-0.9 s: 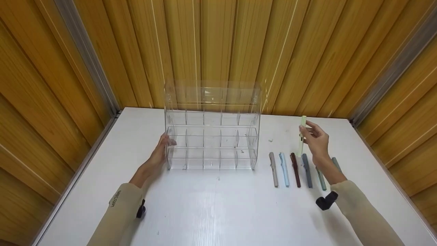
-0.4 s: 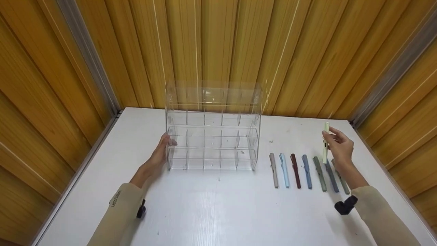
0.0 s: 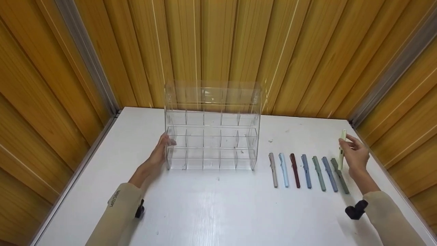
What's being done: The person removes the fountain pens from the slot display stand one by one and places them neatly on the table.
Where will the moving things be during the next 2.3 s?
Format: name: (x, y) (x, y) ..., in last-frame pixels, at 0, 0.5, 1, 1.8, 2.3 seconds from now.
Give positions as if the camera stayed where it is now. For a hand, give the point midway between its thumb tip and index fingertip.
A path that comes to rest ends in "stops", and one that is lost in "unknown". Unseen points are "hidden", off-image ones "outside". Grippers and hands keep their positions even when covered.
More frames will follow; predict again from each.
pale green fountain pen: (342, 150) (351, 162) (355, 174) (348, 172) (349, 172)
right hand: (346, 139) (354, 153) (357, 165) (350, 167) (351, 167)

